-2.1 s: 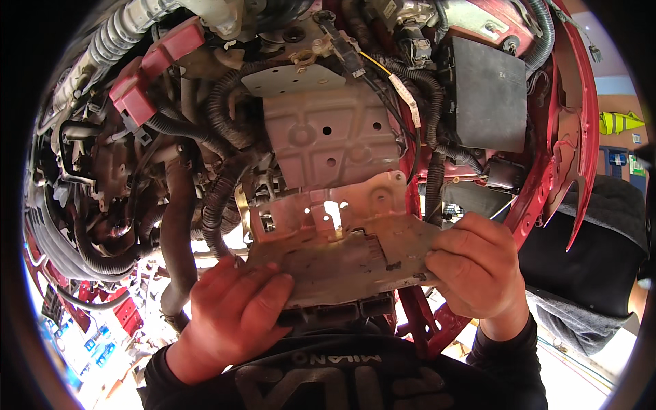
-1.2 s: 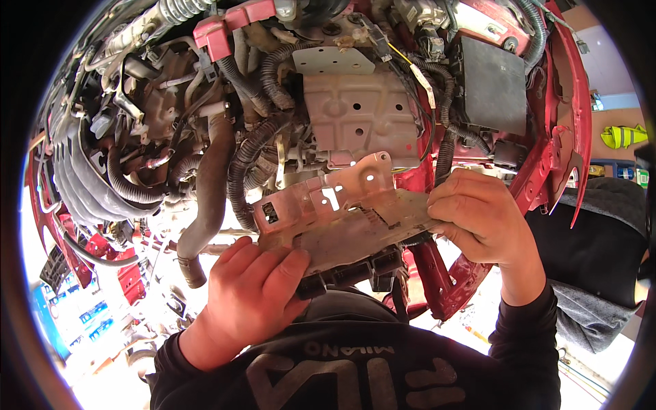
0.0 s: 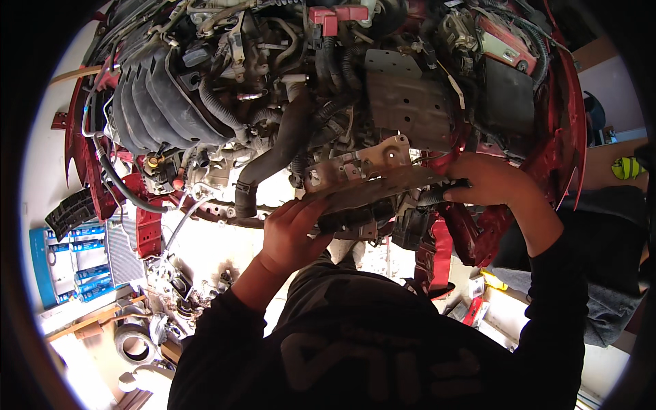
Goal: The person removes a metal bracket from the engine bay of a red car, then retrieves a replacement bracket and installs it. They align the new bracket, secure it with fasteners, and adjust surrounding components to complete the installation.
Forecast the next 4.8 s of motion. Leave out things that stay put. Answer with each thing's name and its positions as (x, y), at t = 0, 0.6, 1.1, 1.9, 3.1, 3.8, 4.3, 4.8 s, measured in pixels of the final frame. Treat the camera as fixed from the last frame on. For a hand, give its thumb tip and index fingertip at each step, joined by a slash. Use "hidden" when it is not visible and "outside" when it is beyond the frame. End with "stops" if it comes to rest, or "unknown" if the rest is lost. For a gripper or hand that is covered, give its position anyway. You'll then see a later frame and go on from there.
stamped metal bracket with control module: (367, 188) (367, 185) (374, 181) (371, 169) (367, 170) (330, 164) (308, 169) (320, 166)
black and silver control unit with metal frame: (405, 228) (405, 228) (396, 213) (452, 243) (528, 236) (473, 193) (459, 194) (456, 193)
left hand: (327, 230)/(324, 200) (333, 216)/(326, 192) (334, 213)/(334, 183) (334, 203)/(319, 175) (329, 202)/(318, 175) (303, 203)/(294, 170) (288, 204)/(278, 180) (293, 207)/(286, 181)
right hand: (450, 203)/(448, 184) (414, 296)/(425, 263) (387, 228)/(422, 219) (477, 245)/(504, 250) (561, 226)/(565, 210) (524, 207)/(518, 191) (512, 207)/(503, 191) (506, 205)/(503, 189)

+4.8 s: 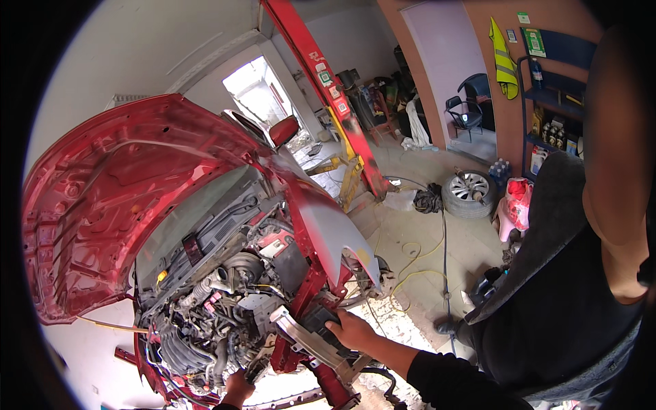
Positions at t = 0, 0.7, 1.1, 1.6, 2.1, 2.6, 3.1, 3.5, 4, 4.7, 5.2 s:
stamped metal bracket with control module: (259, 363) (260, 370) (283, 394) outside outside outside outside outside outside hidden hidden
left hand: (253, 385)/(246, 374) (252, 383)/(249, 377) (263, 399)/(272, 390) outside outside outside outside/(274, 406) outside outside outside outside
right hand: (326, 324)/(336, 313) (328, 330)/(339, 314) (327, 331)/(338, 315) (328, 330)/(339, 314) (326, 333)/(333, 306) (302, 366)/(295, 346) outside outside outside unknown

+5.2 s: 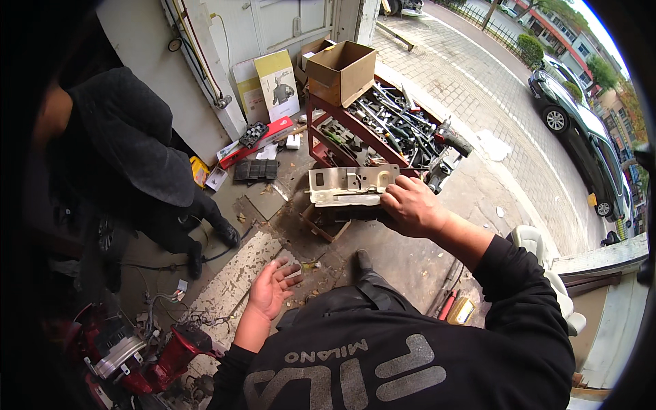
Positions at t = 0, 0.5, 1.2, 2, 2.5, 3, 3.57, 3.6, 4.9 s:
stamped metal bracket with control module: (354, 192) (388, 116) (391, 126) stops
T-handle socket wrench: hidden hidden hidden (454, 125) (329, 139) (167, 357) outside outside (438, 146)
left hand: (270, 260)/(287, 259) (295, 269)/(301, 270) (306, 282)/(304, 285) (314, 292)/(308, 294) (278, 319)/(270, 313) (255, 394)/(241, 391) outside outside (241, 316)/(239, 312)
right hand: (387, 211)/(391, 204) (394, 136)/(394, 131) (434, 142)/(425, 134) (458, 112)/(452, 119) (367, 132)/(361, 122) (163, 328)/(152, 329) outside outside (444, 138)/(443, 138)

